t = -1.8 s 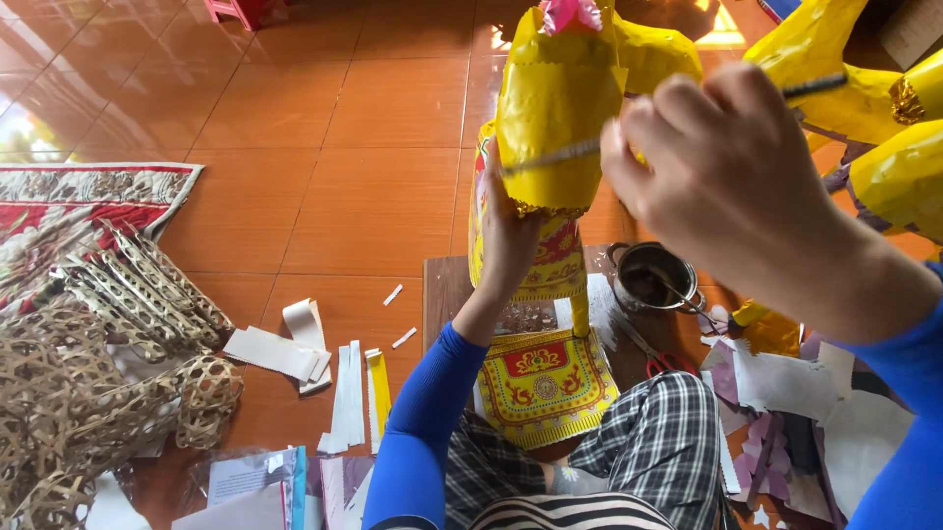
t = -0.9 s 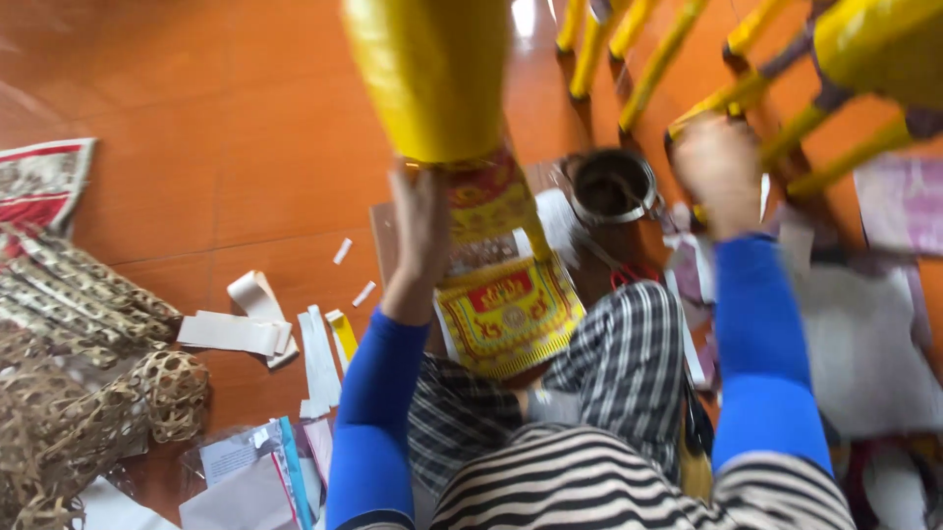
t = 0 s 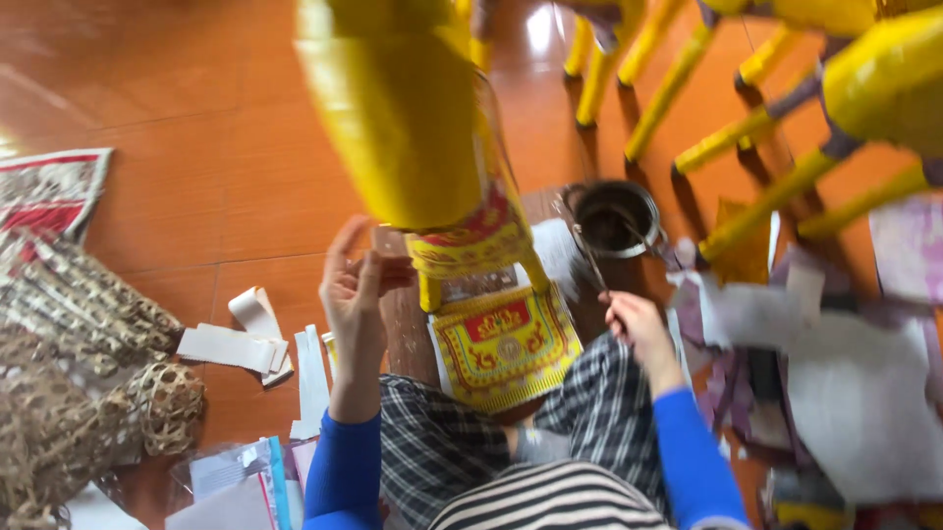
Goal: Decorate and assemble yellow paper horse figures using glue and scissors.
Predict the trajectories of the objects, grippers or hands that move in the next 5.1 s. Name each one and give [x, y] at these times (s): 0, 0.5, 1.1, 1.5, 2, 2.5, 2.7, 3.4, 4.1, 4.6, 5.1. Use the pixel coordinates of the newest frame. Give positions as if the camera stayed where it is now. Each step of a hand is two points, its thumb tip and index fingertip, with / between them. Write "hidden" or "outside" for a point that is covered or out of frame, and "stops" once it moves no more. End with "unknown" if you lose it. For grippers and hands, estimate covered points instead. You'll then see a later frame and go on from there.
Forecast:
thin dark glue brush: [597, 275] [461, 276] [471, 288] [465, 278] [514, 262] [560, 173] [632, 216] [645, 207] [583, 241] [515, 254] [517, 254]
left hand: [372, 257]/[352, 218] [386, 167]/[465, 150] [387, 162]/[463, 153] [382, 162]/[459, 148] [380, 163]/[448, 154] [364, 181]/[432, 176] [378, 257]/[420, 251] [368, 295]/[389, 286] [382, 286]/[408, 274] [364, 215]/[426, 189] [368, 210]/[431, 187]
right hand: [614, 302]/[603, 299] [484, 329]/[467, 315] [491, 349]/[467, 338] [486, 335]/[465, 326] [516, 319]/[511, 308] [577, 246]/[569, 232] [642, 222]/[640, 223] [644, 206]/[640, 205] [603, 268]/[593, 265] [535, 290]/[520, 278] [524, 285]/[518, 279]

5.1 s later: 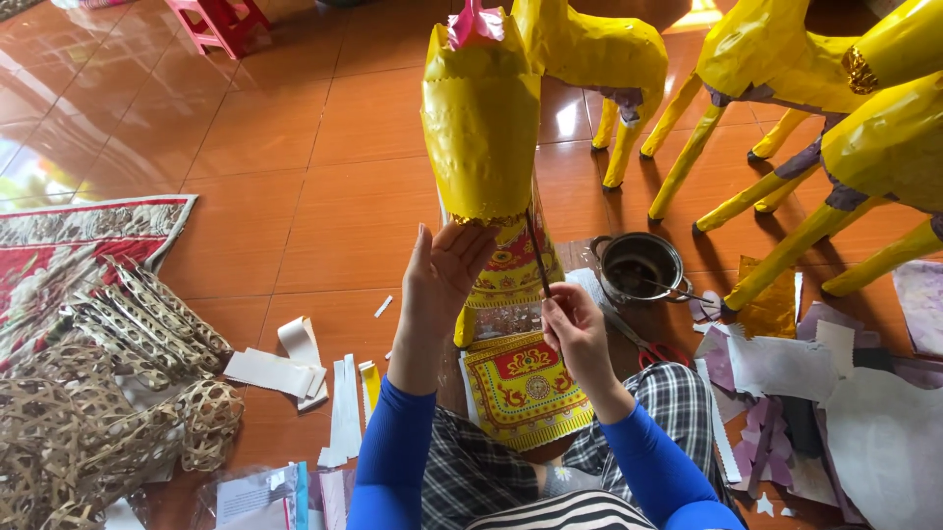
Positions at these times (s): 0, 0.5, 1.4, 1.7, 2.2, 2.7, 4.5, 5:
thin dark glue brush: [542, 275] [494, 295] [532, 288] [531, 276] [534, 200] [535, 203] hidden [386, 141]
left hand: [420, 227]/[473, 213] [416, 228]/[468, 217] [414, 231]/[464, 220] [411, 230]/[464, 215] [394, 231]/[447, 215] [401, 225]/[450, 211] [472, 334]/[443, 312] [480, 334]/[472, 317]
right hand: [548, 303]/[542, 298] [500, 337]/[500, 328] [538, 326]/[521, 323] [536, 312]/[525, 309] [554, 228]/[548, 221] [551, 228]/[548, 222] unknown

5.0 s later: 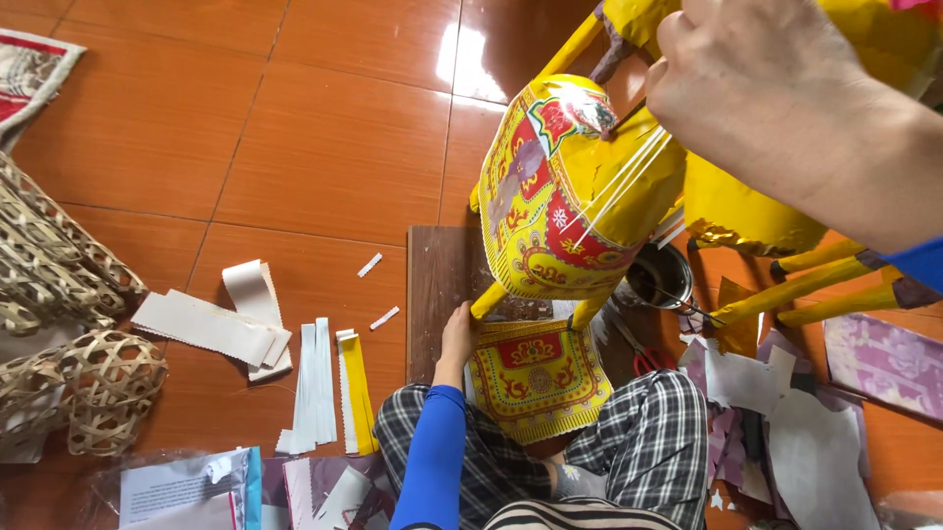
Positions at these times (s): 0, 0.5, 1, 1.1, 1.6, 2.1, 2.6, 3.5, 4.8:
thin dark glue brush: [634, 110] [696, 111] [765, 111] [764, 132] [788, 101] [838, 81] [792, 118] [666, 203] [633, 303]
left hand: [477, 320]/[470, 300] [470, 317]/[465, 298] [453, 316]/[433, 290] [448, 316]/[429, 294] [471, 327]/[468, 317] [655, 260]/[665, 210] [652, 252]/[666, 216] [620, 220]/[629, 218] [616, 239]/[621, 240]
right hand: [702, 93]/[702, 82] [682, 93]/[692, 93] [936, 146]/[935, 130] [905, 195]/[890, 173] [939, 154]/outside outside outside/[934, 161] [792, 234]/[799, 226] [649, 301]/[650, 286]

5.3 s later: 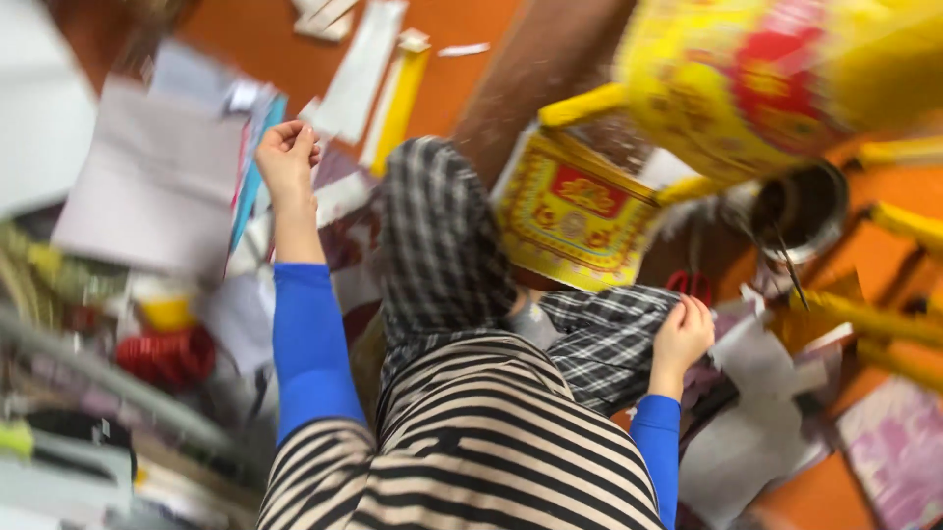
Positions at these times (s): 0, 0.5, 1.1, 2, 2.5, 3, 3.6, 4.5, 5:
blue scalloped paper strip: hidden hidden hidden hidden [717, 391] [739, 413] [769, 346] outside outside
blue paper strip with white back: hidden hidden hidden hidden hidden [757, 445] outside outside outside
left hand: [314, 125]/[310, 123] [264, 163]/[260, 167] [495, 158]/[494, 154] [512, 162]/[505, 158] [514, 160]/[507, 157] [528, 159]/[521, 156] [700, 338]/[747, 323] [692, 115]/[723, 107] outside
right hand: [680, 300]/[680, 293] [681, 277]/[682, 274] [731, 360]/[749, 361] [719, 349]/[719, 357] [742, 383]/[743, 386] [764, 436]/[760, 434] [771, 360]/[787, 364] outside outside

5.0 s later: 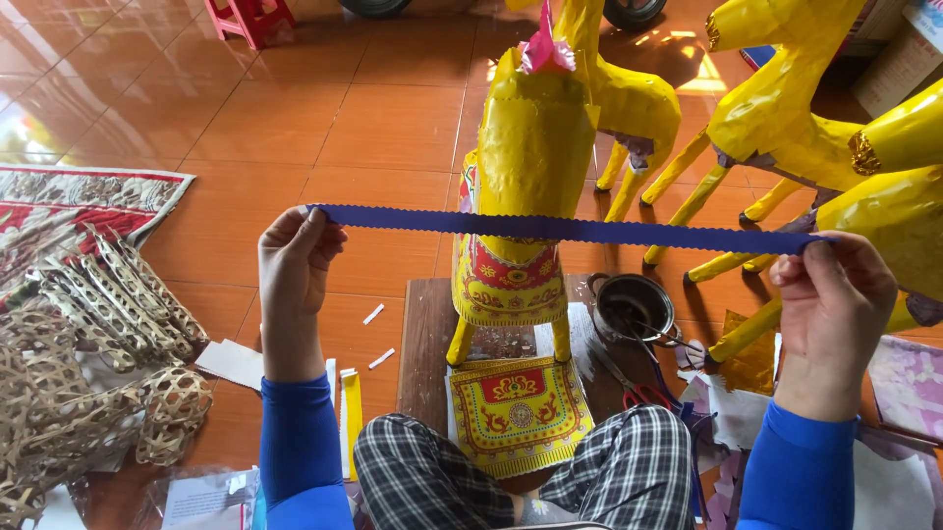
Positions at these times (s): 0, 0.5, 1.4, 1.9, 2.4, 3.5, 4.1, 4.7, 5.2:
blue scalloped paper strip: [567, 230] [585, 223] [531, 209] [526, 202] [538, 189] [533, 190] [512, 187] [488, 194] [497, 215]
left hand: [316, 213]/[321, 214] [341, 204]/[345, 205] [456, 179]/[457, 175] [457, 173]/[460, 170] [470, 185]/[468, 177] [448, 201]/[458, 198] [443, 180]/[465, 177] [437, 172]/[464, 169] [441, 179]/[468, 173]
right hand: [816, 251]/[819, 255] [800, 239]/[801, 240] [570, 171]/[564, 172] [540, 169]/[536, 175] [541, 187]/[534, 171] [548, 186]/[534, 166] [550, 184]/[526, 172] [544, 189]/[515, 193] [547, 208]/[544, 195]

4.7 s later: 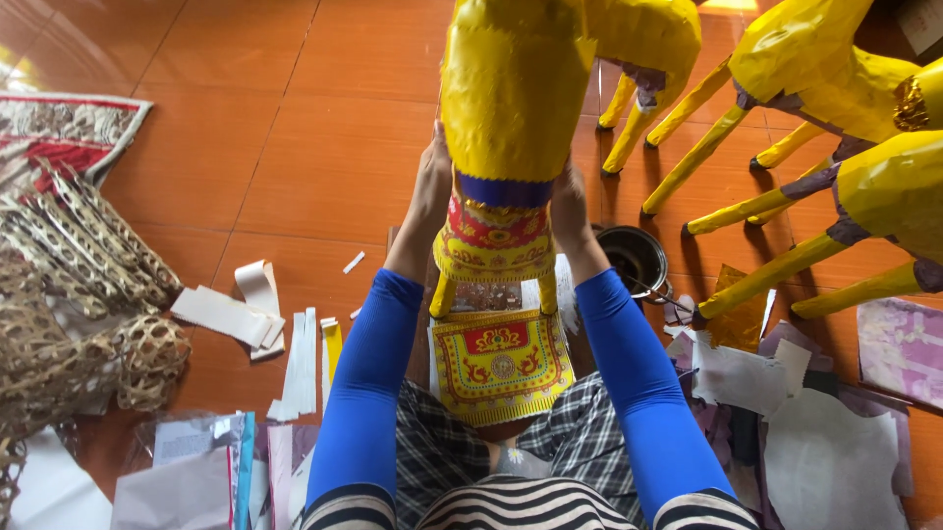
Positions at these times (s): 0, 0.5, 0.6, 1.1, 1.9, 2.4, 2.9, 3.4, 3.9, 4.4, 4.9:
blue scalloped paper strip: [504, 193] [512, 210] [512, 222] hidden hidden hidden hidden [541, 266] stops
narrow white paper strip: hidden hidden hidden hidden [301, 413] [292, 415] [286, 414] [280, 403] [468, 385] [516, 386] [540, 377]
left hand: [436, 126]/[469, 120] [440, 134]/[474, 125] [410, 164]/[445, 152] [290, 384]/[285, 386] [310, 358]/[297, 358] [293, 363]/[291, 361] [287, 362]/[286, 362] [285, 368]/[284, 365] [471, 382]/[469, 374] [513, 370]/[512, 367] [476, 370]/[476, 362]
right hand: [566, 152]/[530, 153] [566, 171]/[563, 153] [585, 185]/[570, 173] [602, 396]/[606, 395] [603, 388]/[608, 391] [602, 390]/[606, 394] [601, 392]/[605, 395] [598, 398]/[602, 397] [489, 389]/[486, 376] [526, 371]/[525, 362] [628, 309]/[627, 304]

